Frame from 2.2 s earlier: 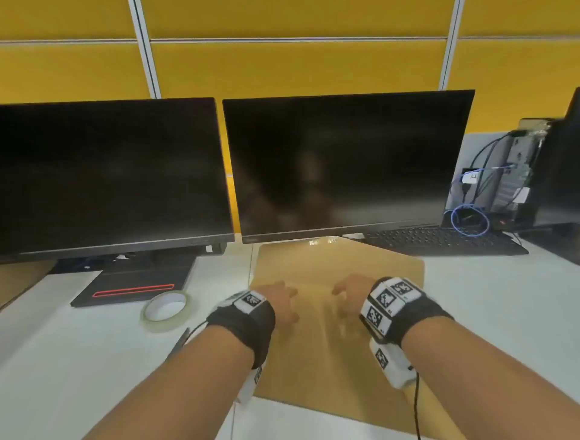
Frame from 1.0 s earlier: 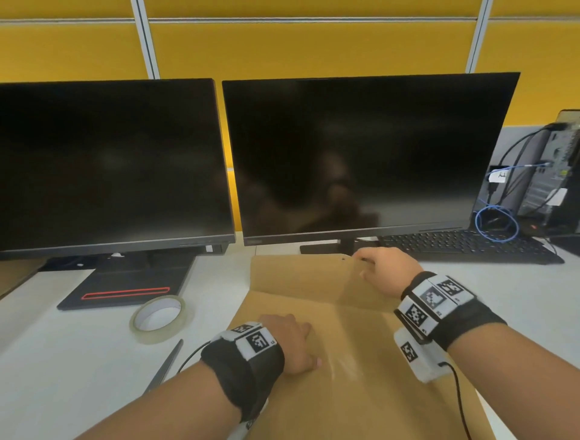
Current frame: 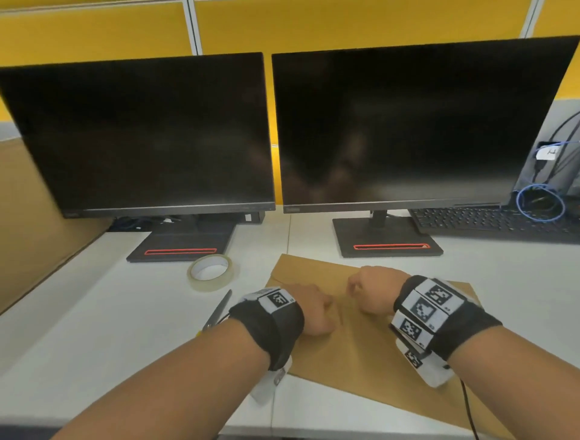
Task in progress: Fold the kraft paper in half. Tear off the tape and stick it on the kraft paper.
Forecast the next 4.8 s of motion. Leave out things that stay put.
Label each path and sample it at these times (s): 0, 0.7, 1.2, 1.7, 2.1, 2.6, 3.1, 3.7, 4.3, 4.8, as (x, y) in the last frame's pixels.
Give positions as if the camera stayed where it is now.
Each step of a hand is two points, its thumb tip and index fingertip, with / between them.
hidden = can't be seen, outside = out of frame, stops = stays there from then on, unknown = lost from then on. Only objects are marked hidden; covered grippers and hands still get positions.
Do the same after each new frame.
brown kraft paper envelope: (372, 327) (360, 321) (355, 322) (357, 319) (352, 325) stops
roll of clear tape: (210, 272) (210, 272) (216, 270) (233, 246) (310, 242) (335, 248) (342, 259) (338, 264) (340, 275) (332, 284)
left hand: (333, 322)/(336, 297) (216, 263)/(220, 248) (216, 285)/(218, 275) (238, 255)/(237, 252) (313, 251)/(306, 247) (343, 249)/(334, 218) (334, 241)/(336, 242) (312, 245)/(315, 249) (291, 259)/(293, 261) (284, 273)/(287, 275)
right hand: (358, 295)/(349, 291) (340, 301)/(338, 307) (339, 296)/(338, 305) (334, 291)/(334, 295) (305, 276)/(311, 260) (328, 271)/(330, 268) (338, 283)/(341, 277) (329, 256)/(335, 267) (328, 256)/(327, 251) (305, 260)/(307, 263)

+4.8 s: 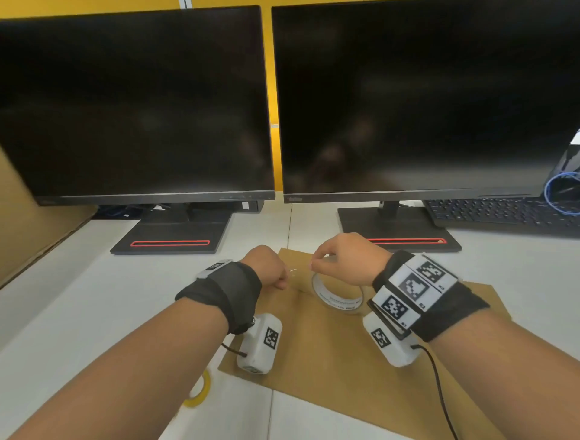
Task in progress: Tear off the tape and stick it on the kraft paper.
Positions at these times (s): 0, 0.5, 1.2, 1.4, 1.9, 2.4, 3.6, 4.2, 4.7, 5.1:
roll of clear tape: (338, 287) (333, 278) (330, 288) (324, 293) (333, 296) (331, 294) (329, 293) (352, 305) (347, 304) (352, 300)
left hand: (284, 271)/(287, 273) (272, 273)/(278, 273) (267, 280)/(272, 285) (265, 288)/(268, 287) (263, 286)/(268, 287) (261, 286)/(259, 286) (268, 281)/(265, 284) (282, 289)/(268, 280) (298, 294)/(279, 281) (303, 297)/(289, 288)
right hand: (308, 259)/(309, 261) (313, 261)/(307, 251) (302, 270)/(299, 266) (296, 277)/(291, 273) (300, 282)/(296, 277) (301, 281)/(299, 278) (323, 275)/(302, 264) (341, 279)/(311, 287) (337, 289)/(305, 283) (339, 279)/(317, 277)

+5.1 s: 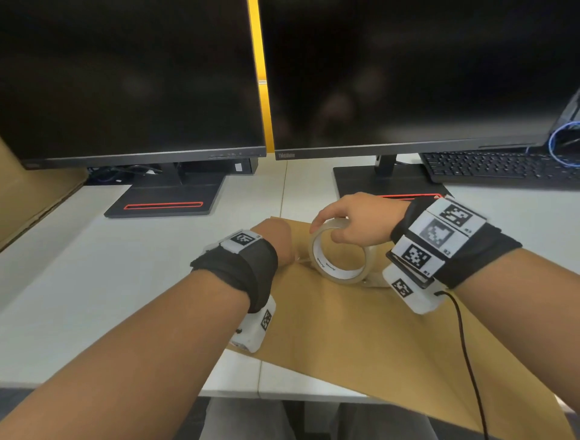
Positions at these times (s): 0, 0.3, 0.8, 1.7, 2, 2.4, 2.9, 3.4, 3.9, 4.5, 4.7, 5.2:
roll of clear tape: (342, 251) (343, 257) (366, 265) (374, 271) (391, 278) (395, 280) (396, 279) (407, 288) (417, 289) (415, 285) (418, 289) (420, 290)
left hand: (295, 252)/(282, 244) (306, 259)/(283, 250) (303, 257)/(283, 254) (321, 264)/(298, 249) (320, 265)/(298, 248) (332, 269)/(301, 247) (343, 272)/(325, 271) (352, 275)/(324, 273) (356, 276)/(327, 273) (368, 281)/(333, 283) (369, 283)/(330, 279) (367, 282)/(329, 277)
right hand: (329, 231)/(307, 231) (329, 234)/(304, 240) (347, 244)/(322, 249) (344, 254)/(333, 248) (353, 259)/(347, 257) (359, 263)/(347, 259) (364, 254)/(355, 254) (367, 256)/(359, 263) (373, 264)/(369, 272) (369, 271)/(367, 271) (370, 272)/(366, 279) (372, 274)/(369, 283)

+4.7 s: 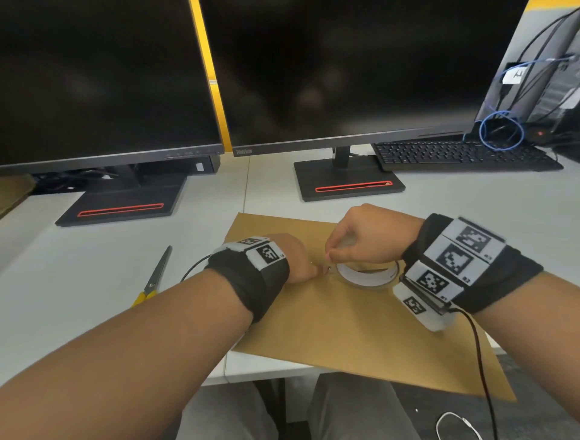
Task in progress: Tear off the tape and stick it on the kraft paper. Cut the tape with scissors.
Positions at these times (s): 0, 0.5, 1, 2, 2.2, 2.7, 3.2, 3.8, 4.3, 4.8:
brown kraft paper envelope: (339, 289) (339, 289) (339, 289) (339, 289) (339, 289) (339, 289) (339, 289) (344, 285) (328, 275) (316, 281)
roll of clear tape: (367, 264) (369, 265) (380, 265) (372, 263) (370, 264) (371, 264) (373, 264) (379, 262) (368, 241) (345, 235)
yellow-handled scissors: (148, 291) (148, 291) (148, 291) (148, 291) (148, 291) (161, 286) (170, 282) (335, 245) (304, 247) (322, 207)
left hand: (328, 265)/(293, 266) (326, 264)/(292, 264) (302, 274)/(306, 261) (272, 289)/(261, 250) (272, 290)/(262, 247) (186, 250)/(177, 251) (202, 239)/(191, 246) (320, 201)/(315, 204) (286, 227)/(287, 238) (312, 193)/(311, 199)
right hand: (324, 253)/(322, 260) (327, 255)/(325, 264) (336, 255)/(332, 259) (326, 262)/(330, 266) (326, 260)/(331, 265) (328, 261)/(334, 266) (328, 260)/(333, 267) (333, 259)/(332, 256) (332, 247)/(336, 232) (325, 233)/(320, 231)

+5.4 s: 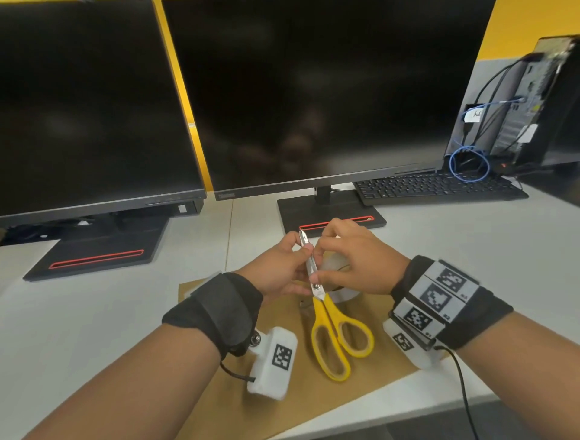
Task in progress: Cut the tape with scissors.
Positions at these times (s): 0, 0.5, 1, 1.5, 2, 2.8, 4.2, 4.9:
brown kraft paper envelope: (299, 331) (299, 323) (299, 323) (299, 323) (299, 323) (304, 325) (268, 350) (257, 355)
roll of clear tape: (335, 275) (336, 275) (341, 262) (336, 261) (329, 255) (321, 262) (282, 279) (247, 270)
yellow-handled scissors: (321, 299) (319, 305) (323, 297) (321, 288) (340, 291) (358, 296) (347, 314) (314, 308)
left hand: (314, 243)/(317, 247) (322, 243)/(320, 252) (319, 245)/(325, 258) (311, 283)/(314, 284) (324, 270)/(329, 269) (328, 269)/(328, 275) (286, 289)/(297, 301) (266, 272)/(256, 286)
right hand: (309, 279)/(318, 266) (308, 309)/(317, 287) (318, 328)/(313, 285) (328, 317)/(308, 278) (352, 313)/(316, 254) (372, 310)/(331, 270) (365, 316)/(335, 308) (322, 310)/(306, 305)

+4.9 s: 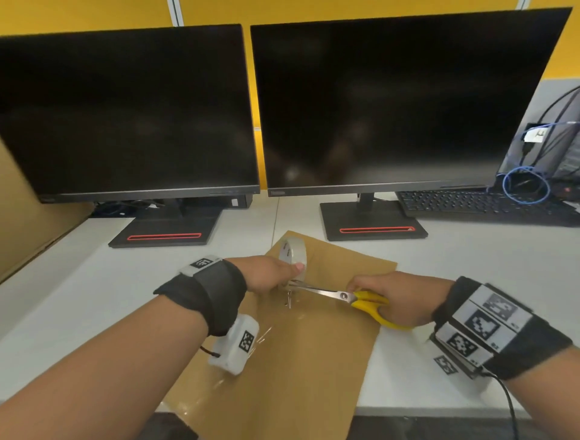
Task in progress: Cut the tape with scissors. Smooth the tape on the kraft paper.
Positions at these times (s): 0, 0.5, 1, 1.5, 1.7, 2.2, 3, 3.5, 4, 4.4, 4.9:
roll of clear tape: (292, 259) (302, 255) (308, 260) (305, 259) (305, 258) (305, 258) (291, 236) (298, 240) (295, 242) (296, 243) (316, 262)
yellow-handled scissors: (352, 298) (348, 297) (370, 308) (360, 302) (347, 305) (333, 303) (378, 277) (383, 287) stops
left hand: (311, 262)/(297, 276) (316, 253)/(305, 263) (321, 259)/(315, 272) (314, 256)/(313, 266) (315, 255)/(313, 267) (315, 255)/(313, 267) (294, 233)/(296, 238) (301, 238)/(302, 242) (297, 240)/(304, 250) (300, 241)/(305, 254) (317, 273)/(310, 283)
right hand: (357, 304)/(342, 298) (368, 313)/(340, 294) (376, 338)/(361, 307) (364, 329)/(350, 300) (348, 331)/(335, 304) (335, 326)/(321, 298) (389, 300)/(369, 270) (382, 287)/(362, 279) (309, 328)/(283, 315) (304, 343)/(277, 333) (329, 271)/(317, 247)

